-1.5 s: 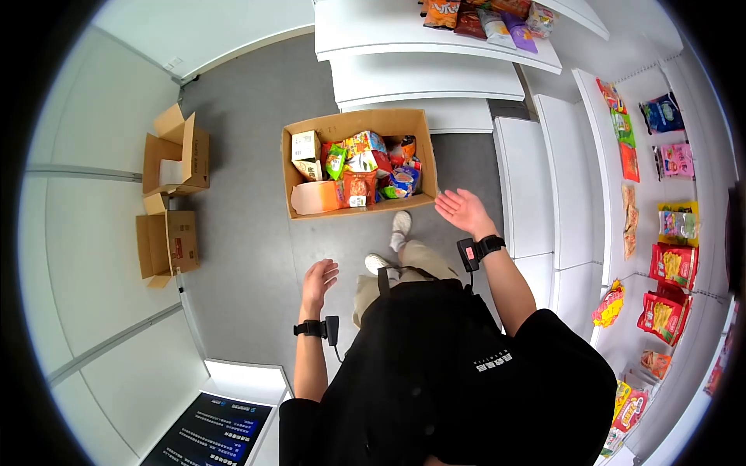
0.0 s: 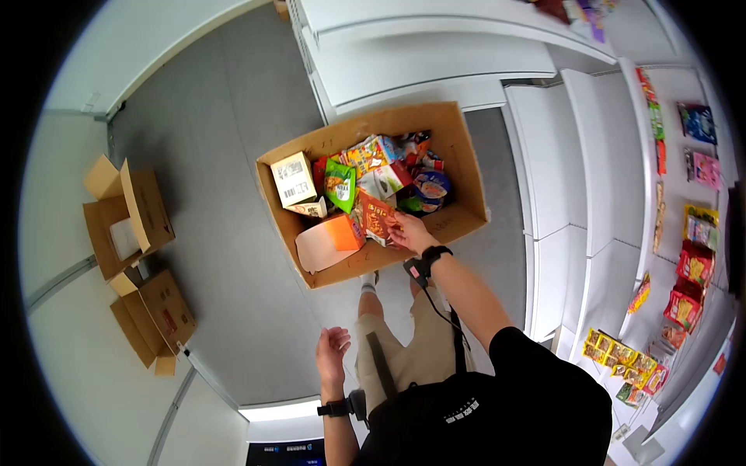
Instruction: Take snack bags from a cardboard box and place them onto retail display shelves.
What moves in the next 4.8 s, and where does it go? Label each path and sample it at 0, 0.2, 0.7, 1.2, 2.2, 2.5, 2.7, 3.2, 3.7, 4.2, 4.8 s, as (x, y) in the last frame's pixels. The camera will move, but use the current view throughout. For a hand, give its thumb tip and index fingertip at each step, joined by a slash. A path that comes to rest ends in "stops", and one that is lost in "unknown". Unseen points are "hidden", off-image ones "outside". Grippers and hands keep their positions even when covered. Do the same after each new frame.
reddish-brown snack bag with white label: (375, 218) (403, 220) (572, 339) (652, 335) (697, 231) (692, 200) (695, 186) (689, 165) (687, 159) (676, 124) (677, 126)
left hand: (323, 332)/(339, 331) (320, 323)/(336, 321) (502, 321)/(506, 299) (635, 322)/(631, 310) (686, 220)/(684, 214) (680, 192)/(677, 187) (685, 181)/(681, 175) (677, 157)/(672, 156) (674, 150)/(670, 151) (667, 120)/(661, 120) (662, 141)/(656, 142)
right hand: (395, 212)/(393, 214) (437, 223)/(430, 224) (605, 331)/(593, 326) (641, 357)/(631, 335) (688, 243)/(681, 237) (685, 212)/(679, 206) (686, 198)/(682, 193) (683, 174)/(679, 172) (683, 167)/(680, 164) (664, 131)/(665, 128) (664, 173)/(659, 177)

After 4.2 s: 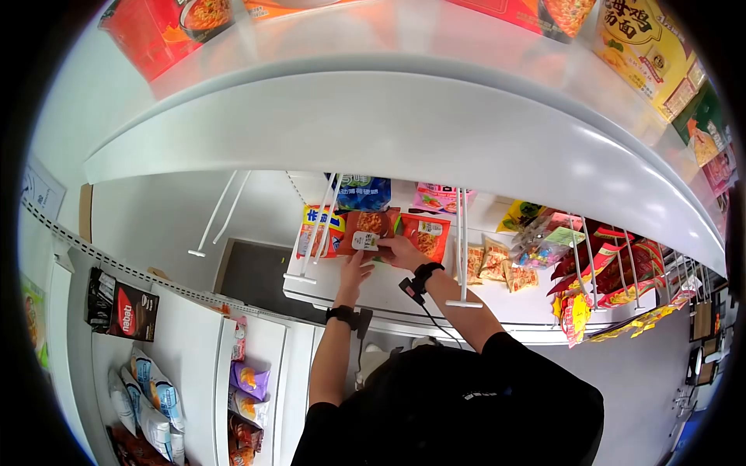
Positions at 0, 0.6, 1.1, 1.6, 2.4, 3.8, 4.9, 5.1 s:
bright orange snack bag: (424, 235) (424, 235) (417, 243) (409, 236) (366, 229) stops
left hand: (360, 251)/(364, 252) (392, 269)/(394, 270) (418, 262)/(420, 263) (417, 260)/(414, 268) (378, 258)/(381, 268) outside outside outside
right hand: (378, 255)/(375, 246) (445, 244)/(448, 247) (435, 254)/(431, 259) (428, 245)/(423, 237) (403, 239)/(402, 239) (430, 420)/(430, 422) outside outside

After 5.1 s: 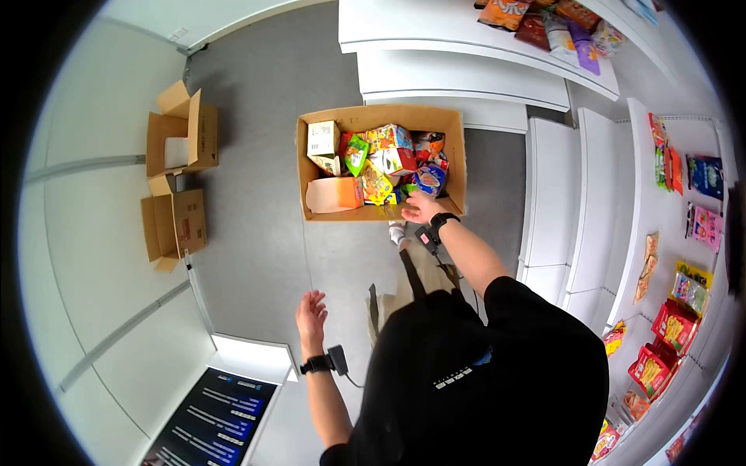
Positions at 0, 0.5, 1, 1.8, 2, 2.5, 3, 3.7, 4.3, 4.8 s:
flat yellow snack pouch: (375, 184) (375, 182) (379, 188) (398, 331) (440, 362) (501, 429) (531, 448) (564, 448) (593, 453) (595, 450)
left hand: (307, 294)/(317, 292) (307, 290)/(315, 289) (287, 283)/(296, 282) (399, 328)/(425, 308) (443, 356)/(459, 352) (512, 428)/(512, 421) (541, 450)/(540, 447) (575, 452)/(574, 451) (603, 455)/(602, 452) (603, 451)/(604, 448)
right hand: (410, 193)/(407, 199) (382, 178)/(385, 184) (381, 179)/(379, 181) (423, 345)/(414, 337) (460, 387)/(450, 376) (514, 453)/(520, 445) outside/(529, 462) (565, 461)/(567, 456) (595, 463)/(596, 460) (597, 459)/(597, 456)

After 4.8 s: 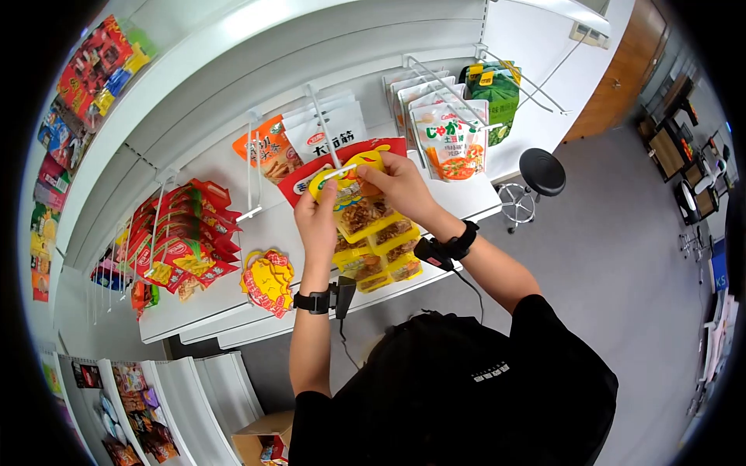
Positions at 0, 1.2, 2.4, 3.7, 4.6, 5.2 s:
left hand: (329, 183)/(333, 178) (295, 308)/(301, 307) outside outside outside outside
right hand: (361, 167)/(361, 172) (411, 237)/(401, 246) outside outside outside outside

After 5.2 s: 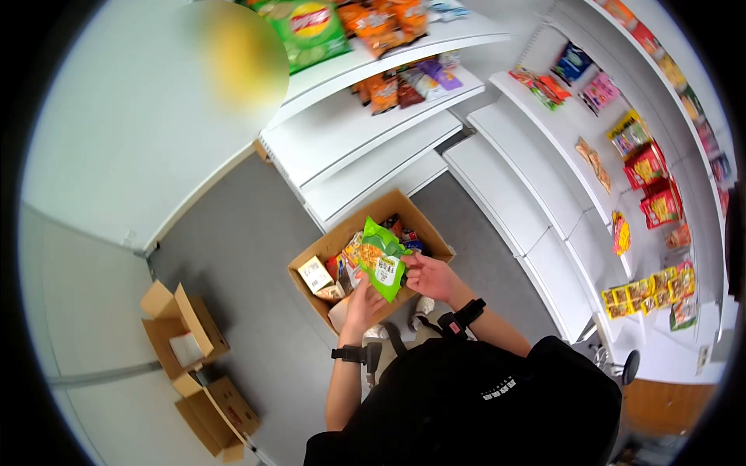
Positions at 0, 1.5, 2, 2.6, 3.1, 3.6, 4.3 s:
green snack bag with white label: (381, 257) (600, 223) (584, 164) (569, 113) (550, 99) (574, 120) (567, 120)
left hand: (365, 277)/(378, 276) (597, 220)/(592, 216) (578, 153)/(576, 151) (569, 114)/(566, 115) (547, 100)/(545, 100) (551, 99)/(550, 103) (540, 91)/(539, 94)
right hand: (419, 254)/(412, 259) (616, 231)/(606, 226) (607, 166)/(596, 166) (584, 124)/(577, 125) (567, 104)/(560, 107) (578, 127)/(575, 129) (568, 124)/(563, 125)

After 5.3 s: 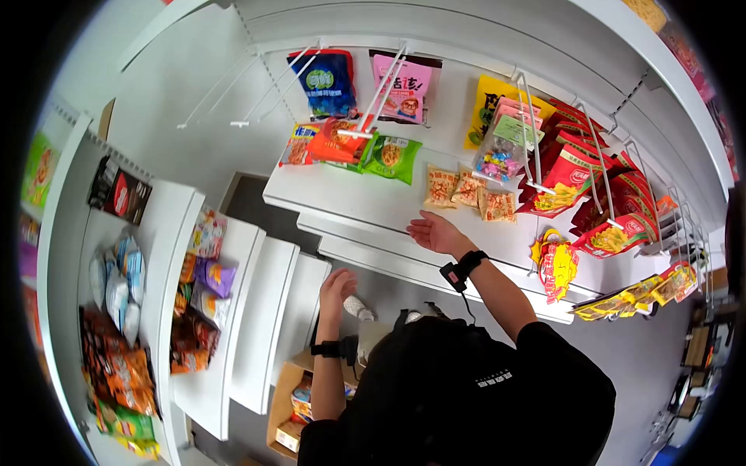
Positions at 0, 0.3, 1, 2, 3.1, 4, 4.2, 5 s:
yellow cartoon snack bag with red and blue ends: hidden hidden (299, 404) (299, 404) (302, 403) outside outside outside
left hand: (344, 276)/(347, 271) (335, 340)/(338, 334) outside outside outside outside outside outside
right hand: (422, 212)/(413, 224) (407, 242)/(400, 255) (350, 406)/(353, 412) (318, 430)/(323, 433) (308, 399)/(311, 396) outside outside outside

